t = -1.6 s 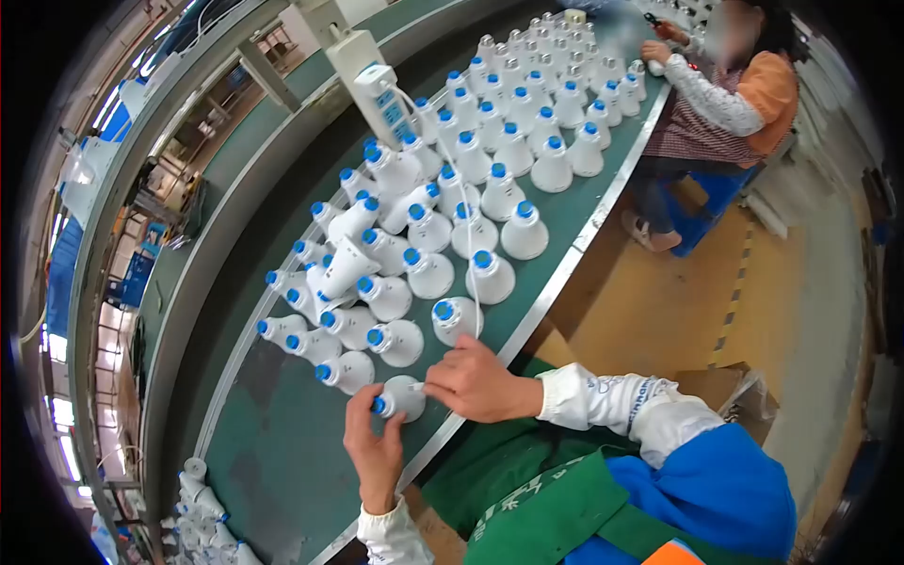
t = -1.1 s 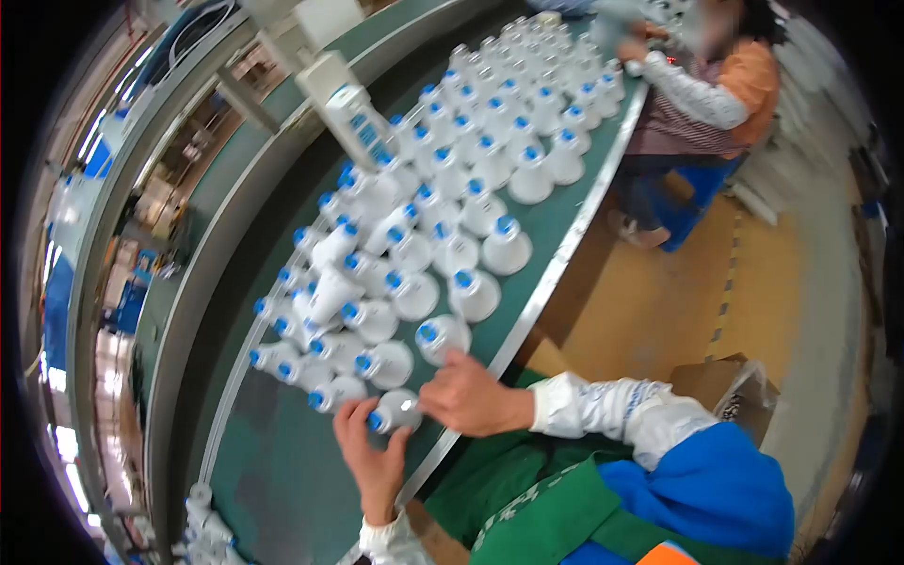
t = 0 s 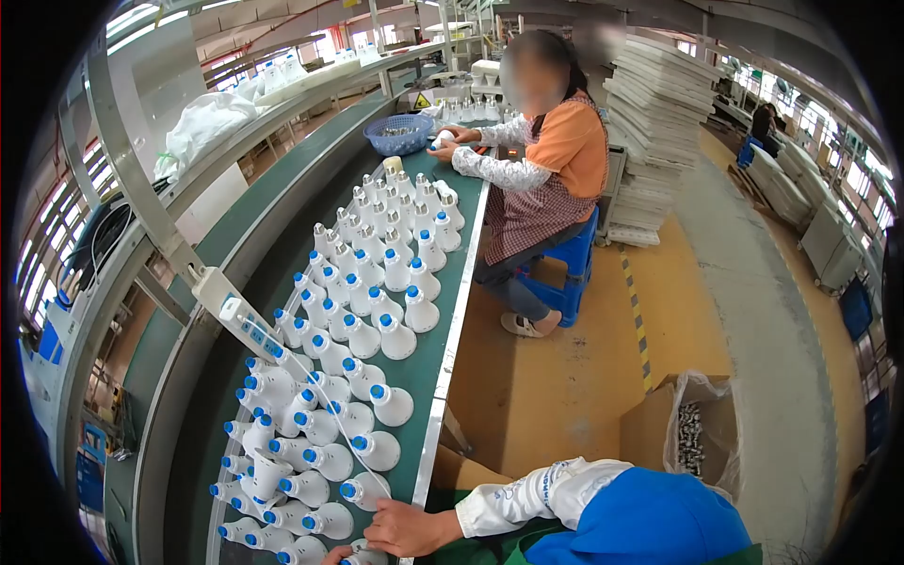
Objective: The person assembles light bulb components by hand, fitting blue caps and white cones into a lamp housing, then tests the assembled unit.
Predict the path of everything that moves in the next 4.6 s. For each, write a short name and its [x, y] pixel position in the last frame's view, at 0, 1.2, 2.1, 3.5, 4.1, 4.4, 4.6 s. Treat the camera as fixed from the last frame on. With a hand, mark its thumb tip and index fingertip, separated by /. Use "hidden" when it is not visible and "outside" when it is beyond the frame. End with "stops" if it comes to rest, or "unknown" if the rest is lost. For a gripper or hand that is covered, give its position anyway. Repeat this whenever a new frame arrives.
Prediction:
right hand: [370, 547]/[383, 542] [370, 553]/[381, 549] [371, 555]/[379, 550] [394, 544]/[402, 535] [394, 545]/[399, 536] stops

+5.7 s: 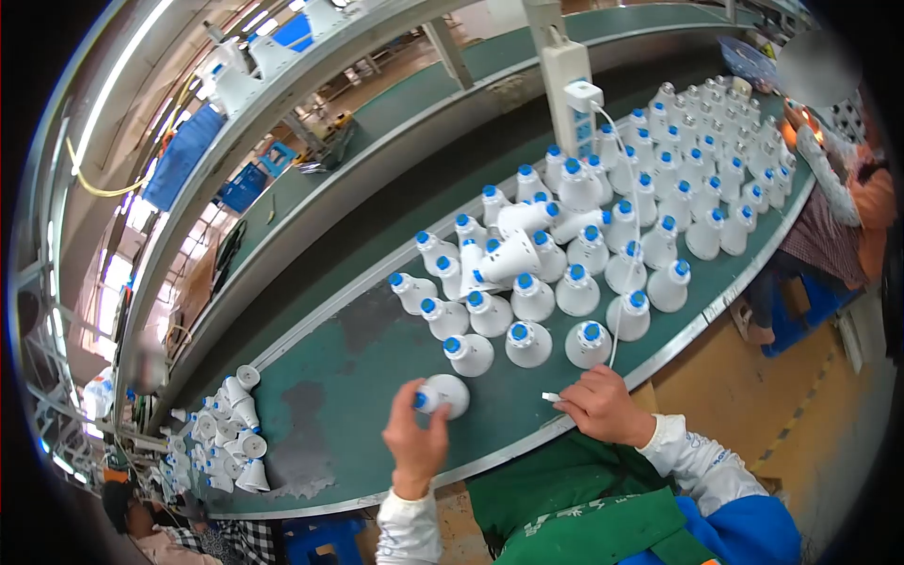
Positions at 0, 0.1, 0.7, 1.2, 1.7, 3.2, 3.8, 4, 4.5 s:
white bulb with blue cap: [442, 397] [394, 374] [394, 268] stops
white bulb with blue cap: hidden hidden hidden hidden [267, 449] [522, 411] [518, 399] stops
white charging cable: [636, 233] [635, 224] [609, 215] [605, 218] [597, 232] [638, 250] [637, 242] stops
left hand: [440, 408]/[418, 383] [398, 376]/[372, 358] [376, 286]/[348, 267] [243, 452]/[233, 464] [283, 454]/[260, 443] [523, 435]/[521, 393] [512, 416]/[507, 387] stops
right hand: [557, 407]/[568, 404] [549, 406]/[560, 405] [550, 403]/[555, 398] [558, 399]/[558, 394] [551, 398]/[552, 395] [546, 410]/[559, 406] [539, 404]/[550, 404] [537, 405]/[548, 405] [534, 408]/[543, 407]

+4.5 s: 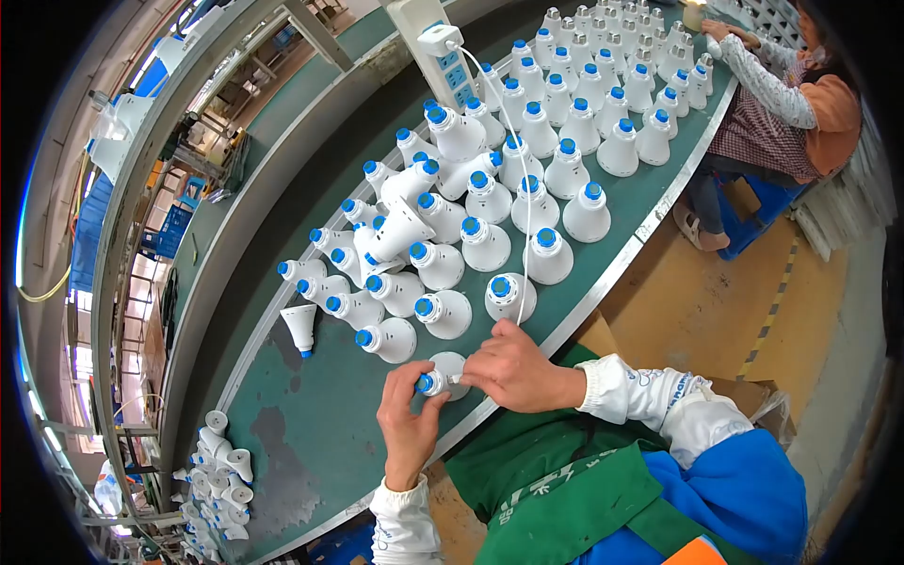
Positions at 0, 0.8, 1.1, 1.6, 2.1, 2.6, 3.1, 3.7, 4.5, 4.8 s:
left hand: [441, 394]/[427, 368] [443, 395]/[429, 368] [442, 394]/[430, 365] [456, 380]/[432, 361] stops
right hand: [463, 383]/[474, 380] [460, 382]/[474, 379] [460, 380]/[472, 378] [476, 384]/[483, 378] [468, 382]/[479, 380] [483, 373]/[493, 377] [499, 372]/[512, 372] stops

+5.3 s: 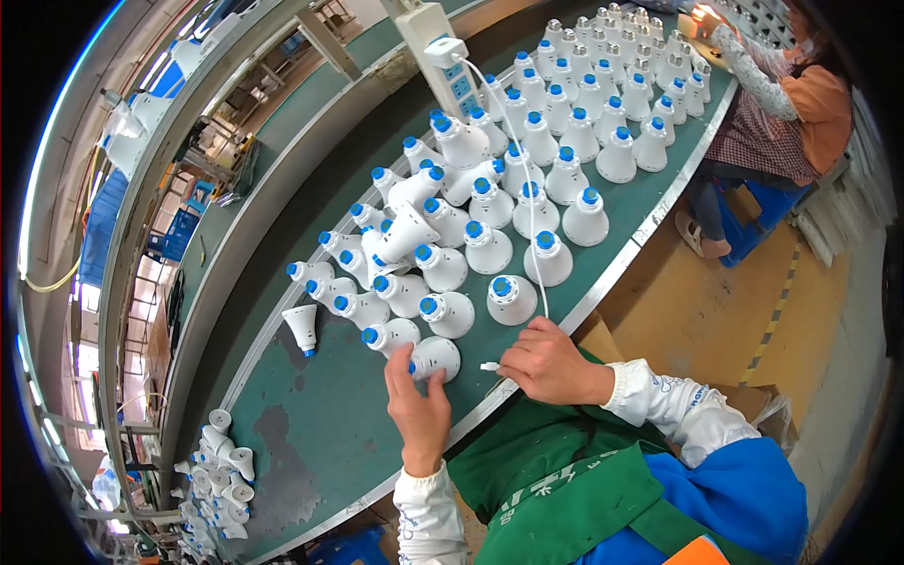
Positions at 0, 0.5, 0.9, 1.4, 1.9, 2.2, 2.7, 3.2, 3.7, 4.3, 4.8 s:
white bulb with blue cap: [432, 360] [433, 368] [433, 368] [433, 368] [415, 350] stops
white bulb with blue cap: [302, 328] [302, 328] [303, 328] [401, 413] [430, 399] [454, 388] [466, 372] stops
white charging cable: [528, 188] [512, 190] [508, 193] [510, 193] [525, 190] [528, 192] [532, 190] [538, 191] stops
left hand: [437, 375]/[409, 346] [347, 357]/[313, 343] [311, 336]/[291, 335] [401, 426]/[381, 411] [432, 408]/[407, 386] [463, 399]/[433, 381] [470, 386]/[444, 363] [472, 386]/[448, 361] [474, 385]/[448, 358] [481, 383]/[445, 353] [479, 380]/[448, 355]
right hand: [502, 373]/[513, 371] [480, 397]/[489, 392] [468, 402]/[488, 401] [472, 392]/[479, 393] [454, 367]/[463, 368] [482, 384]/[496, 381] [498, 374]/[510, 373] [512, 366]/[516, 370] [505, 367]/[511, 371] [510, 369]/[504, 354] [509, 361]/[507, 362]

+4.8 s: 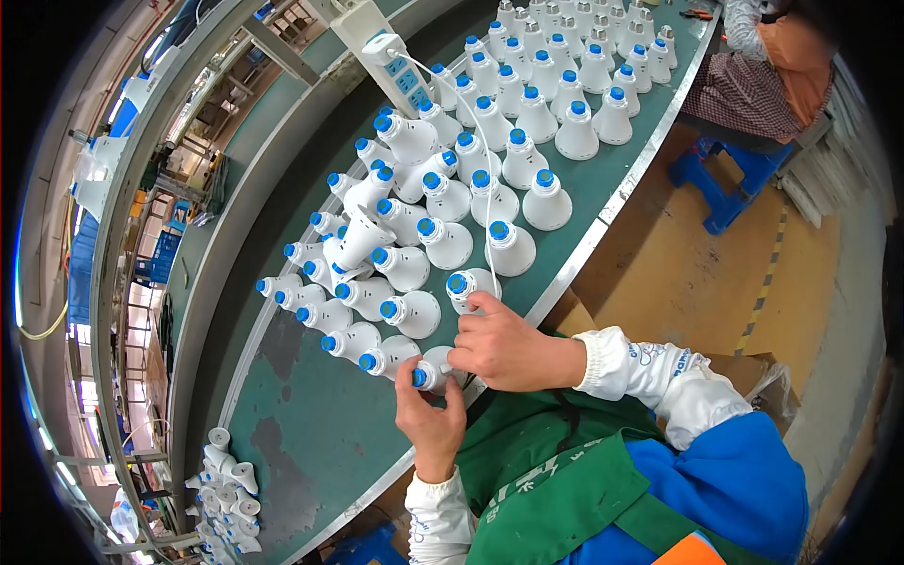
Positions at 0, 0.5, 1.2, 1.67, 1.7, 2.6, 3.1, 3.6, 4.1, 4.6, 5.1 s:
white bulb with blue cap: [435, 370] [438, 363] [445, 362] [445, 363] [445, 363] [445, 361] [446, 351] [452, 343] stops
white charging cable: [489, 177] [492, 174] [488, 173] [487, 177] [488, 177] [486, 174] [487, 172] [486, 172] [485, 172] [483, 170] [480, 155]
yellow rubber band: hidden hidden hidden hidden hidden hidden hidden hidden hidden [415, 398] [348, 398]
left hand: [448, 378]/[412, 357] [452, 369]/[421, 350] [449, 360]/[423, 349] [447, 360]/[422, 349] [446, 360]/[422, 349] [448, 362]/[422, 350] [455, 355]/[423, 341] [442, 391]/[437, 386] [468, 380]/[463, 378] [389, 388]/[394, 392] [326, 387]/[334, 387]
right hand: [475, 358]/[472, 360] [468, 354]/[469, 357] [504, 344]/[521, 346] [503, 340]/[520, 342] [503, 340]/[520, 343] [500, 346]/[519, 345] [501, 346]/[518, 346] [497, 357]/[500, 349] [493, 360]/[495, 354] stops

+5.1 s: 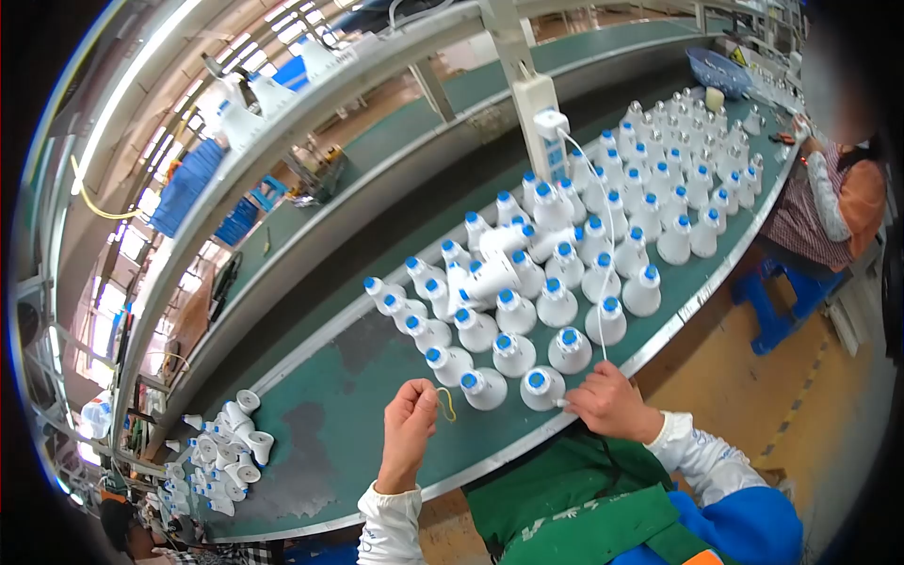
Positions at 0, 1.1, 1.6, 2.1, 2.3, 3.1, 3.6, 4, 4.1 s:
white bulb with blue cap: hidden hidden hidden [264, 447] [276, 439] [489, 428] [496, 430] [503, 425] [505, 422]
white charging cable: [610, 240] [612, 242] [600, 236] [593, 245] [585, 246] [603, 249] [601, 258] stops
left hand: [431, 388]/[436, 391] [237, 184]/[226, 179] [275, 424]/[260, 419] [278, 456]/[255, 453] [285, 446]/[265, 440] [473, 449]/[490, 423] [496, 444]/[485, 418] [507, 443]/[496, 416] [506, 442]/[495, 415]
right hand: [568, 408]/[576, 405] [566, 413]/[571, 407] [570, 412]/[572, 404] [573, 411]/[574, 402] [569, 410]/[570, 401] [548, 429]/[555, 419] [544, 417]/[549, 415] stops

